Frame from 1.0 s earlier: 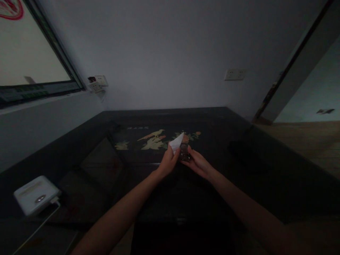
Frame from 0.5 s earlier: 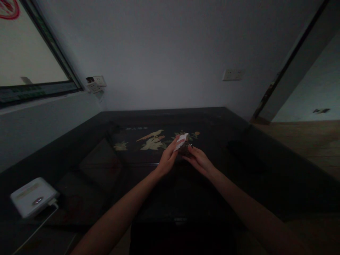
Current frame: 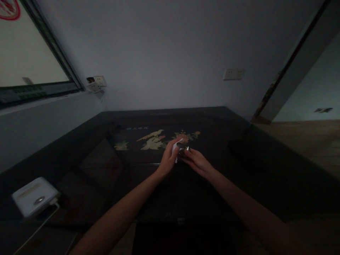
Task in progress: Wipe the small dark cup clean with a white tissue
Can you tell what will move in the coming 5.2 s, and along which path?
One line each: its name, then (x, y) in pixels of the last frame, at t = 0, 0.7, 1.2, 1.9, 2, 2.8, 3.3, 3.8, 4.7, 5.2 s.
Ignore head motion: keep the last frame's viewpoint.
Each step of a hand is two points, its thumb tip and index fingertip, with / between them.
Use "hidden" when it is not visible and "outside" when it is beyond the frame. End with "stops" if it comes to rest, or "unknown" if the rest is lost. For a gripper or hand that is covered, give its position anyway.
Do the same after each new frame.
left hand: (178, 147)/(180, 139) (179, 149)/(183, 141) (175, 147)/(182, 142) (174, 145)/(179, 143) (178, 149)/(182, 143) (174, 145)/(180, 145) (175, 146)/(182, 147) (168, 142)/(177, 140) (173, 144)/(180, 143) (171, 145)/(178, 144)

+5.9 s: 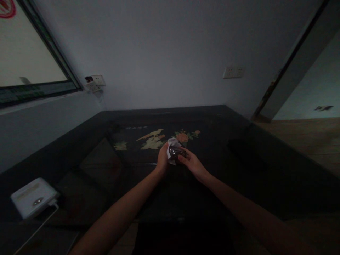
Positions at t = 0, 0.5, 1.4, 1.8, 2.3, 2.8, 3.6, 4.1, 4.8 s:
white tissue: (172, 149) (180, 152) (179, 153) (173, 147) (179, 154) (177, 151) (173, 148) (177, 152) (173, 148)
left hand: (168, 142)/(174, 143) (178, 149)/(184, 147) (177, 147)/(183, 145) (169, 142)/(176, 143) (178, 148)/(184, 148) unknown

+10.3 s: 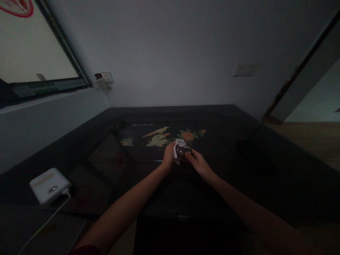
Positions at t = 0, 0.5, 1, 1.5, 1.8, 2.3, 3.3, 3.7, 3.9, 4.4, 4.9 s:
white tissue: (178, 147) (183, 153) (177, 147) (182, 150) (184, 151) (178, 145) (177, 145) (186, 152) (183, 151) (177, 145) (184, 151)
left hand: (177, 142)/(183, 144) (181, 144)/(187, 145) (176, 139)/(183, 142) (179, 144)/(186, 142) (180, 143)/(187, 142) (175, 140)/(181, 141) (176, 140)/(182, 143) (184, 146)/(191, 147) (181, 143)/(187, 145) (176, 139)/(184, 143) (184, 144)/(189, 146)

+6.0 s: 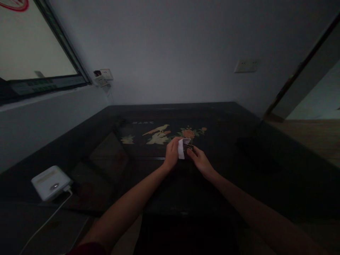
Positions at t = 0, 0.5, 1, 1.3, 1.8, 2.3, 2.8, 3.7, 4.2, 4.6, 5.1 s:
white tissue: (181, 148) (177, 142) (179, 149) (180, 146) (182, 147) (185, 148) (182, 145) (179, 143) (187, 146) (178, 140) (183, 145)
left hand: (178, 138)/(185, 141) (179, 138)/(186, 138) (179, 140)/(182, 139) (178, 141)/(179, 136) (178, 141)/(181, 137) (182, 141)/(186, 135) (179, 139)/(183, 135) (176, 137)/(182, 138) (184, 144)/(190, 140) (177, 136)/(185, 138) (179, 139)/(185, 138)
right hand: (187, 149)/(183, 146) (186, 150)/(190, 142) (192, 144)/(194, 143) (188, 147)/(188, 143) (195, 141)/(190, 144) (193, 143)/(186, 145) (186, 148)/(183, 147) (185, 153)/(182, 147) (185, 153)/(183, 146) (188, 151)/(183, 144) (185, 152)/(183, 146)

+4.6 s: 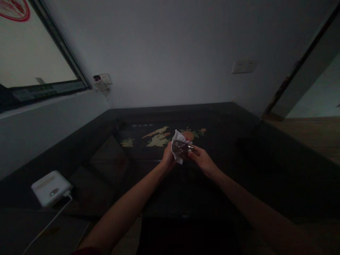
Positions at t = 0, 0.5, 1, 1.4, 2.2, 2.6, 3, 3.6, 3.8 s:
small dark glass cup: (182, 149) (187, 151) (182, 149) (184, 151) (182, 150) (189, 153) (182, 149) (189, 151) (184, 150)
white tissue: (177, 142) (182, 146) (176, 143) (177, 145) (177, 144) (184, 147) (176, 143) (185, 147) (176, 144)
left hand: (176, 137)/(184, 140) (178, 141)/(184, 139) (175, 139)/(184, 139) (175, 140)/(182, 141) (176, 140)/(183, 141) (181, 142)/(186, 141) (175, 138)/(182, 141) (181, 142)/(187, 140) (175, 139)/(183, 139)
right hand: (187, 153)/(182, 145) (184, 154)/(182, 148) (186, 152)/(182, 149) (185, 150)/(182, 153) (186, 151)/(181, 153) (185, 152)/(185, 155) (187, 151)/(181, 150) (185, 153)/(182, 151) (186, 152)/(182, 147)

